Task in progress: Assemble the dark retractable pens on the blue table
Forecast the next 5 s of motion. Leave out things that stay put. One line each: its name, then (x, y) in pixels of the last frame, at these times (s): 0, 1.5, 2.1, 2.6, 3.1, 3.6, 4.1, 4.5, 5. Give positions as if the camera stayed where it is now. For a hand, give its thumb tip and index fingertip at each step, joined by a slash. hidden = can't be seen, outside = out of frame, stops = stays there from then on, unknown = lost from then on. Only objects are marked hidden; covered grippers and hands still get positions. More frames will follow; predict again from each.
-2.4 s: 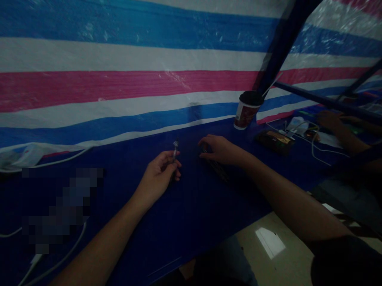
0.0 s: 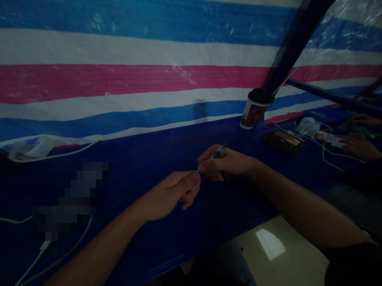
dark retractable pen: (207, 163) (191, 159) (190, 152) (189, 154) (191, 157) (192, 157) (193, 166) stops
left hand: (200, 172)/(188, 196) (185, 163)/(186, 164) (184, 164)/(182, 164) (182, 162)/(182, 163) (181, 164)/(181, 163) (182, 164)/(182, 162) (185, 170)/(185, 168) (187, 167)/(186, 171) (190, 168)/(187, 172)
right hand: (195, 173)/(215, 175) (197, 151)/(205, 159) (207, 132)/(209, 123) (200, 152)/(201, 145) (200, 153)/(208, 158) (199, 161)/(196, 144) (199, 155)/(189, 138) (197, 162)/(189, 157) (199, 168)/(200, 171)

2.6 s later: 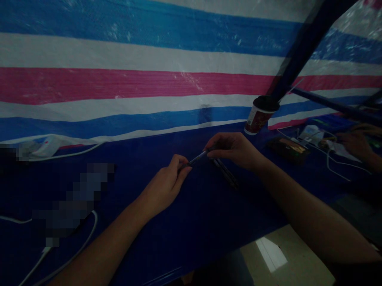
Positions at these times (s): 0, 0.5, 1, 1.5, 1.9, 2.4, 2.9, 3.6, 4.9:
dark retractable pen: (195, 159) (196, 162) (197, 162) (198, 171) (197, 169) (198, 170) (201, 161) (218, 164) (220, 165)
left hand: (188, 167)/(187, 167) (186, 168)/(186, 167) (187, 168)/(187, 167) (190, 174)/(190, 172) (193, 171)/(190, 175) (196, 173)/(191, 176) (198, 168)/(200, 181) (198, 165)/(203, 168) (194, 163)/(197, 170)
right hand: (207, 157)/(207, 150) (207, 158)/(214, 163) (206, 166)/(202, 149) (206, 160)/(196, 142) (204, 167)/(195, 162) (204, 173)/(205, 176) (206, 149)/(207, 146) (211, 138)/(213, 136) (208, 146)/(210, 141)

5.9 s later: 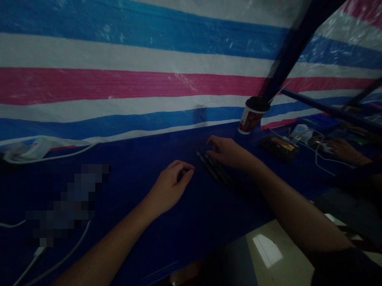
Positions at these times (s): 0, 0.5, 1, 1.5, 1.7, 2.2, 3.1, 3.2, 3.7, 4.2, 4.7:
dark retractable pen: (207, 166) (200, 176) (196, 179) (194, 180) (192, 180) (189, 180) stops
dark retractable pen: (215, 168) (205, 180) (203, 179) (194, 181) (193, 175) stops
dark retractable pen: (221, 169) (209, 178) (209, 173) (203, 145) (203, 143) (192, 161) (192, 162) (191, 160) (192, 157) (191, 157) (192, 152)
left hand: (192, 169)/(194, 170) (204, 187)/(202, 167) (207, 195)/(204, 169) (198, 195)/(198, 182) (199, 192)/(200, 177) (184, 163)/(185, 154) (181, 164)/(178, 175) (180, 162)/(177, 174) (179, 162)/(176, 175) (178, 161)/(177, 174) (184, 164)/(184, 171)
right hand: (208, 152)/(206, 145) (200, 171)/(195, 159) (206, 167)/(204, 164) (199, 148)/(202, 141) (201, 151)/(199, 141) (197, 166)/(193, 168) (193, 163)/(199, 167) (195, 156)/(203, 166) (200, 159)/(200, 151) (199, 154)/(203, 159) (206, 143)/(210, 134)

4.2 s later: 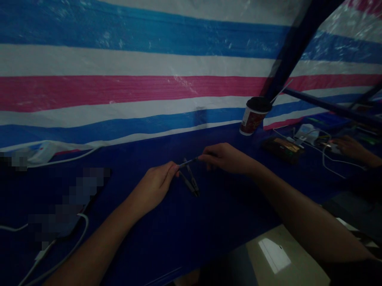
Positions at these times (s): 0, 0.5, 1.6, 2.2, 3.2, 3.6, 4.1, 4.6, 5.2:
dark retractable pen: (190, 161) (191, 156) (195, 164) (192, 163) (188, 165) (198, 181) (210, 168) (209, 164) (209, 168)
left hand: (178, 166)/(177, 178) (184, 169)/(184, 175) (185, 171)/(186, 175) (185, 170)/(187, 170) (178, 170)/(183, 169) (196, 181)/(189, 178) (183, 164)/(180, 161) (181, 164)/(180, 164) (190, 157)/(189, 155)
right hand: (199, 158)/(203, 163) (206, 147)/(209, 137) (199, 153)/(210, 161) (202, 151)/(212, 161) (199, 162)/(212, 168) (202, 188)/(201, 185) (203, 167)/(194, 149) (198, 160)/(197, 142) (199, 159)/(197, 147)

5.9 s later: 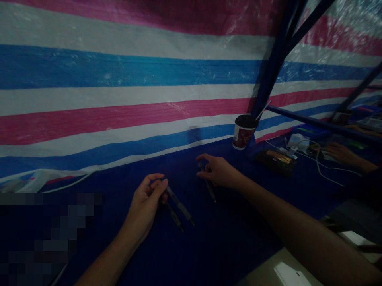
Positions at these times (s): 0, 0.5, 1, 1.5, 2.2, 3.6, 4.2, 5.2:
dark retractable pen: (178, 204) (179, 204) (181, 186) (181, 192) (180, 188) (186, 186) (183, 179) (181, 186)
dark retractable pen: (208, 184) (212, 192) hidden hidden hidden (221, 190) stops
left hand: (171, 179)/(163, 177) (170, 180)/(164, 177) (165, 178)/(160, 181) (172, 196)/(176, 198) (169, 191)/(171, 204) (178, 198)/(179, 211) (174, 194)/(176, 198) (173, 193)/(178, 194)
right hand: (196, 175)/(195, 162) (197, 178)/(196, 169) (183, 193)/(193, 198) (187, 194)/(202, 199) (189, 191)/(192, 187) (201, 173)/(203, 169) (203, 155)/(204, 153) (193, 167)/(205, 180)

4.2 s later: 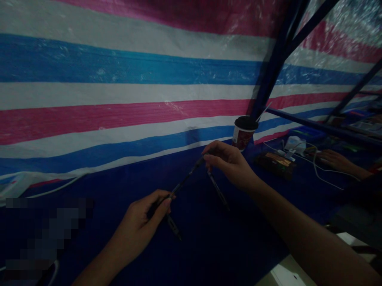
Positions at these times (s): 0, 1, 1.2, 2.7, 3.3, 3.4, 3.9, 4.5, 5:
dark retractable pen: (172, 225) (172, 225) (172, 225) (172, 225) (172, 225) (172, 225) (172, 225) (169, 217) (163, 221)
dark retractable pen: (182, 184) (180, 190) (178, 189) (176, 192) (193, 205) (202, 204) (213, 188) (214, 185) (213, 189)
left hand: (171, 199)/(174, 202) (170, 198)/(175, 199) (169, 197)/(173, 197) (164, 195)/(169, 192) (191, 196)/(176, 187) (188, 194)/(175, 184) (168, 186)/(166, 187) (166, 190)/(155, 197) (164, 199)/(158, 188)
right hand: (203, 157)/(204, 155) (192, 170)/(204, 184) (192, 180)/(200, 184) (189, 190)/(204, 197) (185, 215)/(173, 186) (187, 203)/(177, 182) (199, 176)/(194, 166) (198, 174)/(194, 163) (199, 174)/(196, 162)

